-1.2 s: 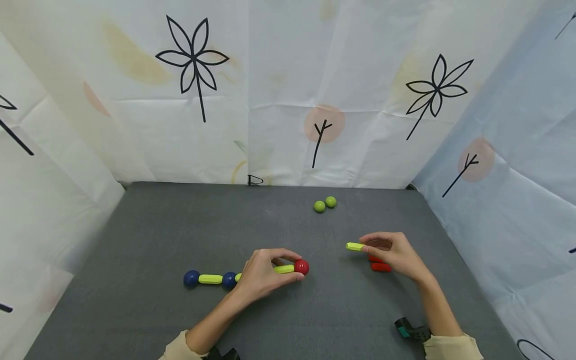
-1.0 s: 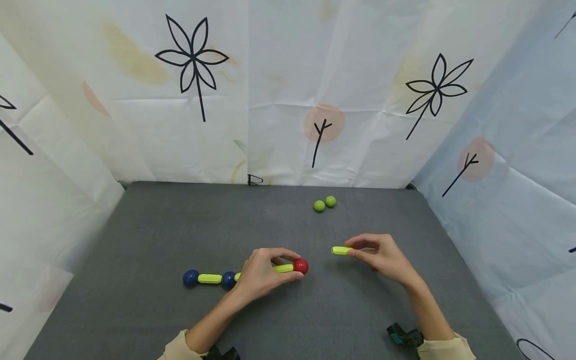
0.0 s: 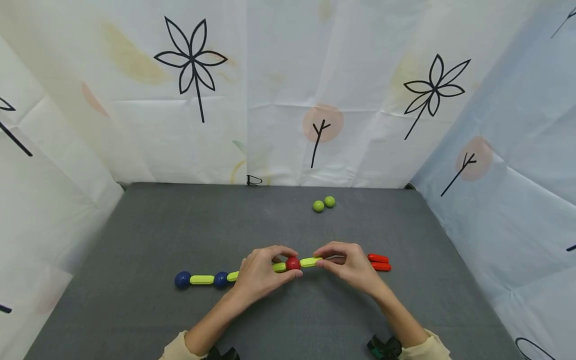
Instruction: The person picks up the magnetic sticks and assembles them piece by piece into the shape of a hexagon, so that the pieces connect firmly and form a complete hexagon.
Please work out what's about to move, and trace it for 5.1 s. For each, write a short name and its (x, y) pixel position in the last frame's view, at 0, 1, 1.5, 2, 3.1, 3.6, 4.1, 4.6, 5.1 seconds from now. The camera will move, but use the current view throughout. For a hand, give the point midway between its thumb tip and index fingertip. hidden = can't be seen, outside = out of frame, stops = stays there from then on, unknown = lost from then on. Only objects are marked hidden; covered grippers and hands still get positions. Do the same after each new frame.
chain of magnetic sticks and balls: (233, 276) (226, 280) (227, 281) (227, 281) (227, 280) (225, 280) (224, 279) (224, 277) (219, 277)
yellow magnetic stick: (311, 262) (300, 262) (300, 263) (300, 263) (300, 263) (298, 260) (297, 257) (292, 260) (289, 262)
green magnetic ball: (318, 206) (318, 206) (318, 206) (318, 206) (316, 215) (315, 226) (313, 252) (309, 256) (306, 258)
right hand: (314, 262) (307, 246) (315, 208) (317, 206) (316, 215) (316, 228) (315, 253) (310, 257) (307, 260)

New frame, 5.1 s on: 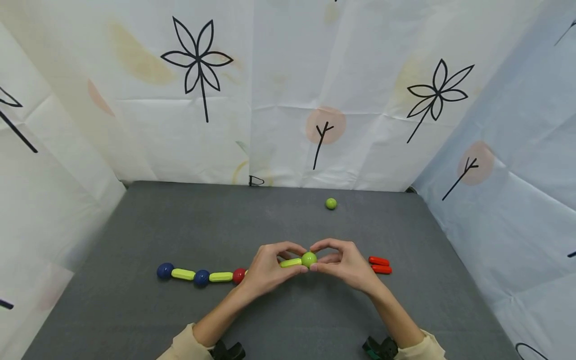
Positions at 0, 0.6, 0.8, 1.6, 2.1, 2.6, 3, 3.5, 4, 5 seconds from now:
chain of magnetic sticks and balls: (221, 276) (222, 276) (221, 277) (222, 278) (234, 276) (247, 279) (254, 278) (257, 280) (257, 267) (264, 259)
yellow magnetic stick: (291, 263) (291, 263) (292, 263) (293, 262) (301, 259) (303, 254) (305, 246) (307, 246) (305, 242) (304, 235)
green magnetic ball: (309, 259) (309, 260) (310, 260) (310, 258) (318, 256) (319, 253) (321, 244) (322, 244) (320, 241) (319, 234)
left hand: (306, 263) (304, 264) (296, 265) (213, 280) (223, 285) (243, 286) (252, 282) (255, 296) (258, 292) (273, 312)
right hand: (309, 261) (309, 261) (310, 261) (311, 259) (319, 258) (320, 252) (321, 244) (321, 243) (320, 241) (319, 234)

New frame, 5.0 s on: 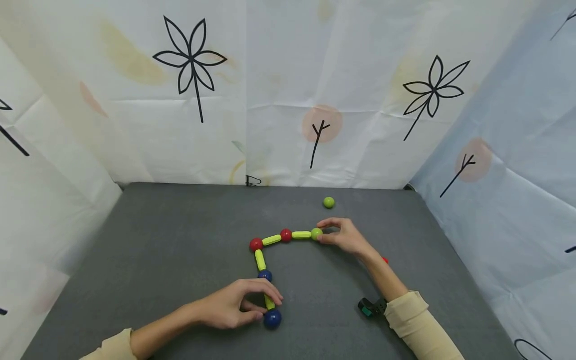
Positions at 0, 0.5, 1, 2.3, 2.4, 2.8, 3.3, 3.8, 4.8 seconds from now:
red magnetic stick: (385, 260) (385, 260) (385, 260) (377, 258) (377, 259) (371, 248) (339, 233) (326, 235) (325, 238)
left hand: (270, 313) (293, 256) (308, 232) (311, 237) (311, 237) (311, 237) (311, 236) (311, 235) (317, 240)
right hand: (317, 233) (317, 233) (316, 233) (375, 254) (377, 257) (371, 250) (339, 235) (326, 236) (333, 214)

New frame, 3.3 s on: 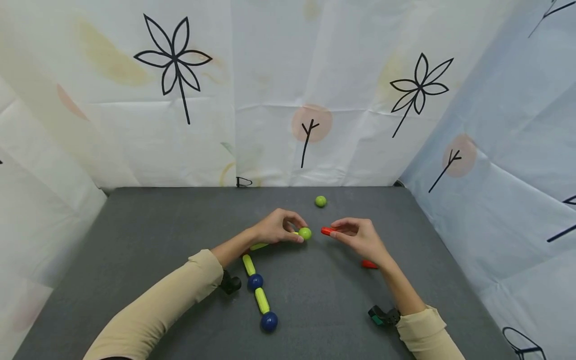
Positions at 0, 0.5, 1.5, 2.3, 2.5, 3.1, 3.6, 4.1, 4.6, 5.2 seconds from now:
green magnetic ball: (320, 201) (320, 201) (320, 201) (321, 202) (323, 201) (339, 216) (329, 240) (329, 241) (326, 248) (326, 251)
red magnetic stick: (330, 232) (318, 234) (316, 237) (316, 237) (316, 236) (316, 236) (314, 236) (314, 238) (314, 247) (314, 249)
left hand: (303, 235) (303, 235) (309, 240) (308, 239) (308, 238) (309, 239) (308, 238) (316, 240) (323, 250) (323, 254)
right hand: (331, 233) (318, 235) (324, 213) (320, 201) (322, 201) (339, 219) (327, 242) (328, 243) (329, 249) (340, 254)

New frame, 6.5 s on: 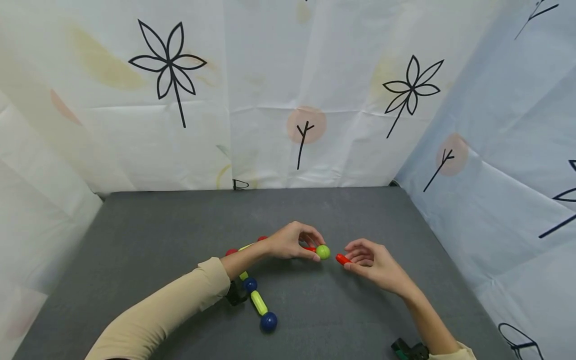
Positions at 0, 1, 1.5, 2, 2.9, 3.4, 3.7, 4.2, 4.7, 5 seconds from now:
chain of magnetic sticks and balls: (244, 275) (244, 276) (239, 271) (240, 269) (236, 271) (238, 270) (233, 268) (242, 274) stops
yellow magnetic stick: hidden hidden (276, 243) (272, 243) (264, 236) (262, 235) (262, 235) (262, 236) (267, 238) (267, 237)
green magnetic ball: hidden hidden (291, 248) (287, 245) (280, 235) (277, 234) (276, 234) (277, 234) (282, 233) (282, 234)
green magnetic ball: (323, 252) (323, 252) (321, 259) (313, 265) (296, 259) (291, 260) (290, 260) (292, 260) (299, 258) (300, 259)
red magnetic stick: (311, 249) (310, 248) (305, 253) (300, 255) (287, 247) (284, 246) (283, 246) (284, 246) (290, 245) (288, 244)
red magnetic stick: (344, 260) (335, 268) (331, 277) (319, 285) (295, 278) (290, 279) (289, 279) (290, 279) (294, 274) (295, 275)
left hand: (320, 254) (319, 252) (293, 253) (275, 282) (273, 304) (277, 297) (270, 289) (258, 284) (249, 272) (250, 242)
right hand: (345, 259) (328, 250) (321, 257) (310, 262) (291, 254) (286, 256) (286, 255) (287, 255) (295, 250) (286, 237)

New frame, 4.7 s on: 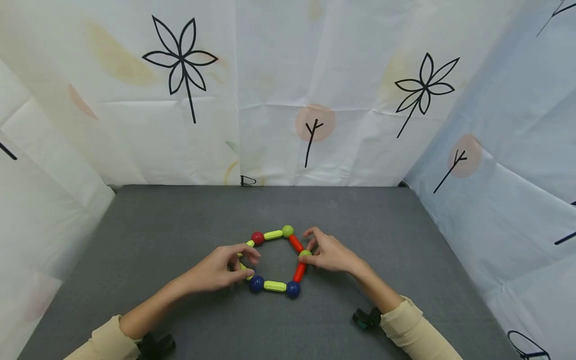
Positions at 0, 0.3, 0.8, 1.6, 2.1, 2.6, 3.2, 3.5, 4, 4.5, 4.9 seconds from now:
chain of magnetic sticks and balls: (245, 269) (244, 270) (248, 266) (255, 255) (253, 255) (254, 256) stops
yellow magnetic stick: (274, 235) (274, 234) (275, 231) (286, 223) (286, 223) (287, 224) (287, 224) (284, 224) (281, 220) stops
green magnetic ball: (288, 231) (288, 232) (291, 230) (301, 225) (300, 225) (301, 225) (301, 224) (298, 223) (295, 218) stops
green magnetic ball: (305, 256) (306, 257) (308, 256) (313, 252) (312, 252) (314, 252) (314, 250) (313, 247) stops
red magnetic stick: (296, 243) (294, 242) (300, 245) (307, 240) (307, 238) (307, 238) (308, 237) (305, 235) (303, 230) stops
red magnetic stick: (300, 272) (300, 273) (302, 271) (304, 265) (304, 264) (305, 265) (306, 264) (308, 262) (309, 256) stops
left hand: (255, 268) (256, 239) (265, 229) (265, 236) (265, 228) (269, 227) (251, 237) (248, 244) (251, 241) (265, 222) (266, 220)
right hand: (300, 247) (292, 235) (287, 232) (297, 226) (298, 229) (300, 229) (310, 241) (312, 243) (311, 237) (299, 223) (298, 224)

